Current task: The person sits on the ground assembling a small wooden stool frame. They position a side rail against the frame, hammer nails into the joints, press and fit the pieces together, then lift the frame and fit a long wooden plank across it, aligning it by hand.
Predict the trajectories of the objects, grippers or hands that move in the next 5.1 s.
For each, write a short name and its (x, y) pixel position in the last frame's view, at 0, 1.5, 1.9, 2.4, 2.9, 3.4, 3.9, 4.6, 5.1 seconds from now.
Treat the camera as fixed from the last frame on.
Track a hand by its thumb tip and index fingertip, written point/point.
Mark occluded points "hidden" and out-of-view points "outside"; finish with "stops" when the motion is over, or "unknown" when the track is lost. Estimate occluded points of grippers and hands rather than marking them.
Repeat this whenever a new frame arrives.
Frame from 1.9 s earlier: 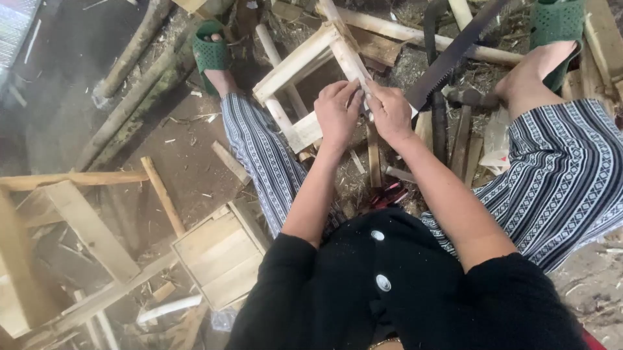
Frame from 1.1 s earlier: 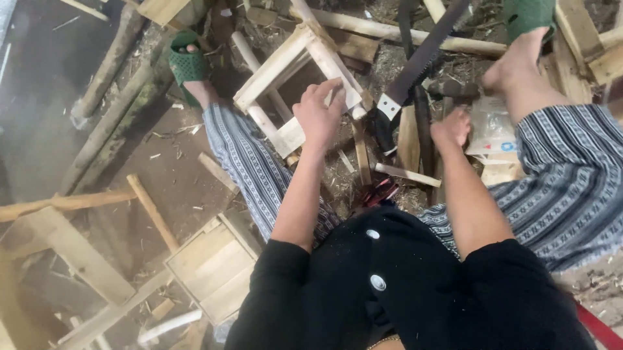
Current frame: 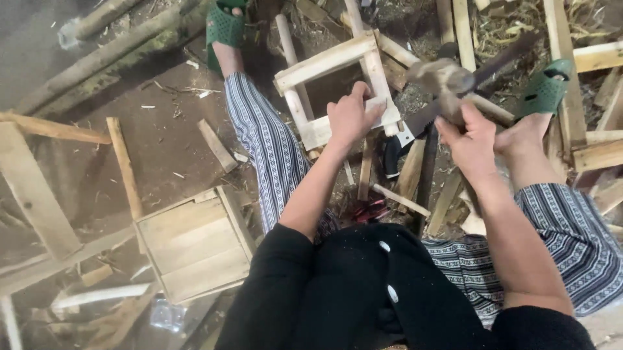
flat pale wooden plank: (346, 122) (352, 126) (352, 127) (352, 125) (352, 125) (354, 128) (354, 128) (357, 125) (364, 121)
hammer with long wooden handle: (460, 122) (444, 123) (455, 127) (464, 134) (428, 141) (420, 154) (419, 154) (429, 145) (449, 167)
left hand: (380, 109)/(369, 95) (379, 110)/(377, 102) (377, 111)/(375, 102) (376, 112)/(374, 103) (372, 111)/(383, 102) (380, 112)/(383, 101) (381, 108)/(385, 101) (370, 113)/(357, 119) (346, 118)/(343, 122)
right hand: (444, 119)/(445, 116) (411, 114)/(415, 90) (415, 115)/(424, 90) (418, 115)/(430, 92) (418, 105)/(429, 104) (392, 116)/(402, 116) (391, 115)/(402, 115) (399, 110)/(415, 113) (407, 147)/(394, 123)

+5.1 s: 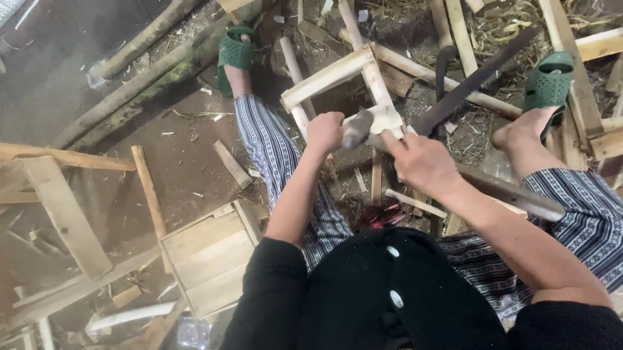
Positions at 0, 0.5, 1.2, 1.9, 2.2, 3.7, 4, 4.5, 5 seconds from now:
hammer with long wooden handle: (438, 163) (443, 159) (451, 147) (460, 146) (446, 142) (451, 138) (449, 139) (452, 139) (465, 167)
left hand: (341, 127)/(338, 132) (342, 123)/(340, 131) (358, 124)/(343, 135) (357, 124)/(343, 135) (358, 124)/(343, 135) (356, 124)/(344, 136) (356, 124)/(344, 136) (356, 125)/(342, 137) (346, 129)/(340, 115)
right hand: (399, 150)/(385, 128) (402, 141)/(377, 121) (406, 130)/(414, 103) (416, 125)/(423, 99) (409, 131)/(416, 101) (417, 121)/(429, 95) (415, 125)/(424, 100) (417, 125)/(430, 106) (462, 138)/(486, 130)

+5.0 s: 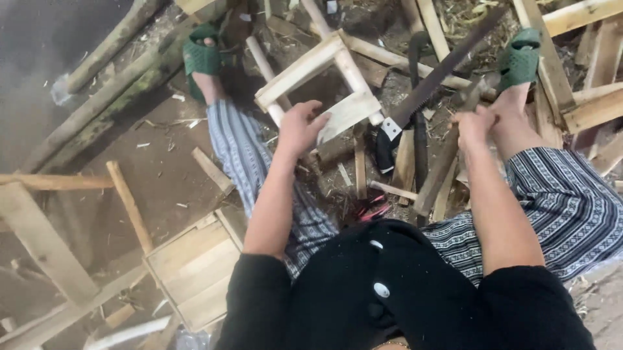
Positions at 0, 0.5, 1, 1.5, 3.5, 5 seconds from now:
wooden stool frame: (313, 83) (313, 80) (321, 78) (312, 83) (315, 85) (330, 86)
clear plastic bag with blue print: hidden (484, 161) (484, 161) (484, 161) (484, 161) (518, 157)
left hand: (326, 120)/(319, 106) (280, 130)/(274, 116) (291, 138)/(292, 135) (280, 133)/(283, 129) (286, 141)/(295, 140) (303, 141)/(307, 139)
right hand: (446, 115)/(468, 104) (449, 134)/(457, 122) (428, 99)/(434, 86) (371, 105)/(370, 86) (439, 119)/(442, 119) (488, 165)/(493, 173)

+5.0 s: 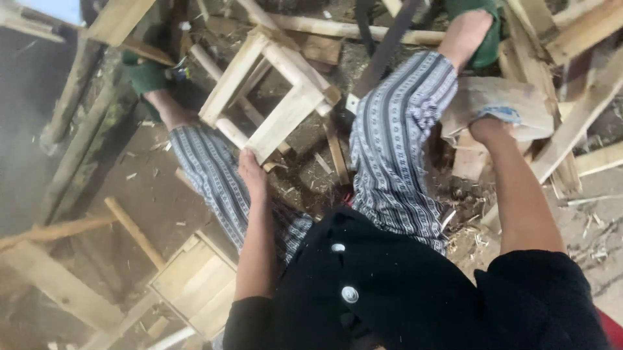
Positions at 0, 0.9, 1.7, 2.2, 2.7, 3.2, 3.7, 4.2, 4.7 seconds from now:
flat pale wooden plank: (283, 121) (284, 119) (288, 116) (288, 119) (292, 113) (286, 118) (294, 120) (299, 116) (290, 119)
clear plastic bag with blue print: (496, 109) (530, 120) (544, 118) (528, 130) (501, 147) stops
small metal nail: hidden hidden hidden hidden hidden hidden (313, 156) (262, 146) (253, 149)
right hand: (473, 120)/(483, 127) (479, 20)/(495, 21) (509, 131)/(512, 132) (561, 156)/(560, 153) (544, 160)/(548, 165) (413, 171)/(411, 170) (313, 157)/(311, 149) (262, 145)/(260, 148) (255, 147)/(255, 147)

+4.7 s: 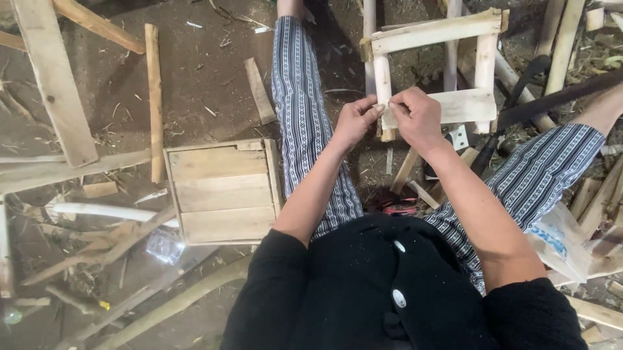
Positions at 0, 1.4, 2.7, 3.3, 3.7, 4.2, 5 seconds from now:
hammer with long wooden handle: hidden hidden hidden (497, 169) (504, 168) (491, 179) (465, 162)
left hand: (380, 109)/(379, 98) (386, 107)/(385, 107) (387, 114)/(384, 118) (387, 106)/(381, 112) (382, 110)/(376, 115) (379, 109)/(374, 112) (385, 107)/(380, 110)
right hand: (391, 104)/(391, 105) (389, 102)/(388, 102) (481, 92)/(484, 78) (488, 177)/(495, 179) (491, 184)/(494, 188) (507, 163)/(513, 159) (431, 130)/(434, 116)

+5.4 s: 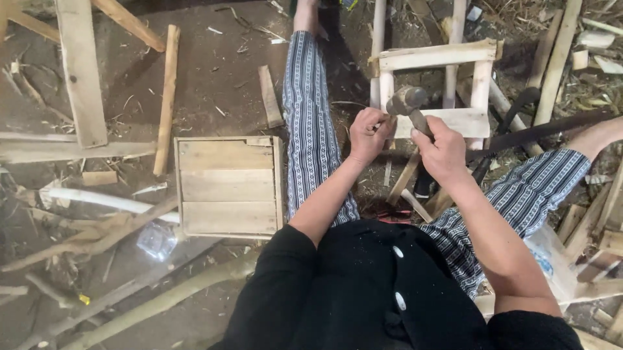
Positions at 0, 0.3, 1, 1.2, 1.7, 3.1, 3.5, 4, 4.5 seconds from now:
wooden stool frame: (434, 83) (432, 82) (437, 85) (436, 89) (443, 89) stops
hammer with long wooden handle: (432, 141) (437, 130) (544, 187) (587, 230) (482, 225) (450, 181) stops
short brown wooden stick: (404, 178) (404, 178) (404, 178) (404, 178) (404, 178) (412, 166) (385, 171) (380, 173) (381, 174)
left hand: (391, 117)/(388, 123) (390, 118)/(387, 124) (394, 122)/(390, 124) (392, 124)/(389, 128) (398, 118)/(393, 121) (403, 117)/(400, 117) stops
right hand: (415, 130)/(418, 123) (417, 127)/(417, 122) (502, 159)/(506, 151) (521, 203)/(527, 191) (408, 210)/(408, 194) (401, 166)/(422, 155) (370, 183)/(383, 163) (370, 181)/(376, 172) (373, 176)/(378, 170)

